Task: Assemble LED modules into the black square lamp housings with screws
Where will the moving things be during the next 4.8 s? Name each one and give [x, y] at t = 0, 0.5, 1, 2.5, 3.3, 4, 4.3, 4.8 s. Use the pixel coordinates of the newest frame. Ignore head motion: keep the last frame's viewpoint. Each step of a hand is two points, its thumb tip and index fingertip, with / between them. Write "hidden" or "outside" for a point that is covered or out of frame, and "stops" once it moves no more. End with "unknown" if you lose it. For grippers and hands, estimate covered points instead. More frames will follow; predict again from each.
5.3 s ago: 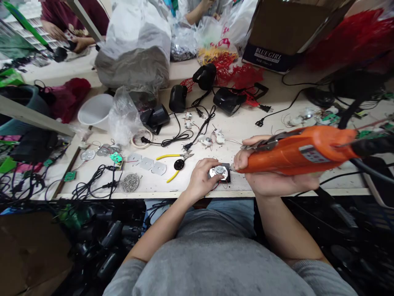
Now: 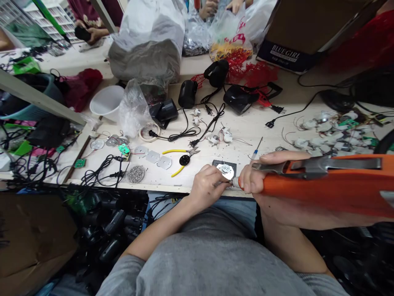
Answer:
orange electric screwdriver: [326, 184] [321, 178] [316, 172] [286, 149] [295, 148] [293, 150] [288, 150] [288, 153]
left hand: [228, 178]/[225, 184] [228, 175]/[224, 184] [230, 175]/[226, 184] [228, 174]/[227, 164] stops
right hand: [329, 215]/[264, 160] outside/[277, 156] [279, 180]/[276, 148] [235, 149]/[243, 146] [249, 144]/[256, 142] [282, 166]/[256, 142] [317, 166]/[257, 139] [311, 168]/[266, 144]

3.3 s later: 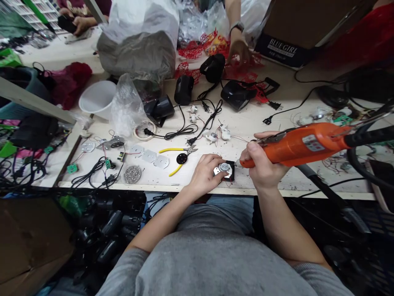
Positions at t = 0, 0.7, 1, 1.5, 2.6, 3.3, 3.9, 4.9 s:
orange electric screwdriver: [297, 146] [296, 149] [291, 149] [290, 151] [279, 146] [282, 150] [285, 153] [247, 159]
left hand: [227, 172]/[226, 163] [227, 172]/[227, 162] [227, 172]/[226, 163] [228, 172]/[227, 162] [233, 173]/[233, 163] [228, 170]/[219, 152] [219, 171]/[212, 176] [218, 171]/[212, 177]
right hand: [249, 142]/[257, 140] [286, 166]/[256, 140] [323, 165]/[258, 137] [315, 167]/[267, 142] [299, 164]/[254, 140] unknown

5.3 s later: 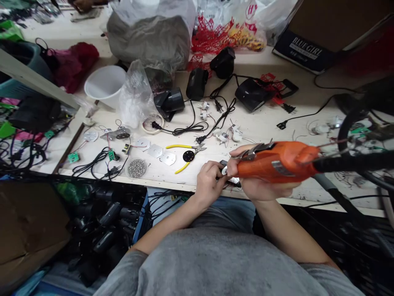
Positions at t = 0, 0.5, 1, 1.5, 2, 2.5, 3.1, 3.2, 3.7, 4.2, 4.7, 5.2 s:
orange electric screwdriver: [274, 163] [267, 146] [320, 160] [339, 144] [329, 149] [280, 136] [259, 140] [258, 139] [257, 144] [241, 151] [252, 148] [223, 143]
right hand: [292, 185]/[236, 155] [297, 158]/[232, 146] [356, 184]/[265, 148] outside/[286, 132] outside/[273, 141] [332, 141]/[241, 138] [292, 151]/[233, 139] [292, 151]/[231, 142] [296, 149]/[227, 143] [257, 155]/[220, 148] [272, 156]/[234, 150] [241, 136]/[215, 152]

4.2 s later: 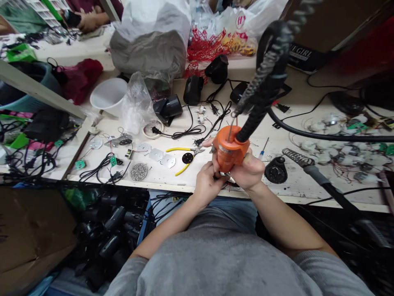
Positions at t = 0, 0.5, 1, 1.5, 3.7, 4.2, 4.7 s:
orange electric screwdriver: [230, 150] [240, 147] [215, 143] [325, 170] hidden hidden hidden
black square lamp housing with LED module: [229, 179] [231, 178] [233, 177] [231, 175] [251, 183] [251, 183] [242, 178]
right hand: [242, 153]/[212, 148] [255, 153]/[225, 150] [228, 136]/[209, 152] [331, 198]/[267, 143] unknown

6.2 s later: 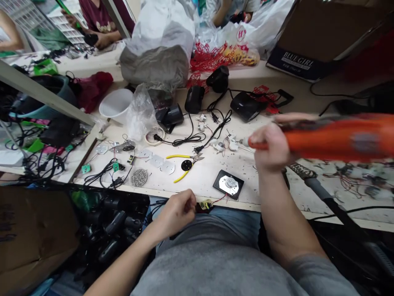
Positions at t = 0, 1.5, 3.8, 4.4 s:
orange electric screwdriver: hidden [298, 191] hidden [249, 151]
left hand: [188, 211]/[192, 209] [213, 186]/[208, 186] [232, 190]/[230, 175] [231, 190]/[230, 176]

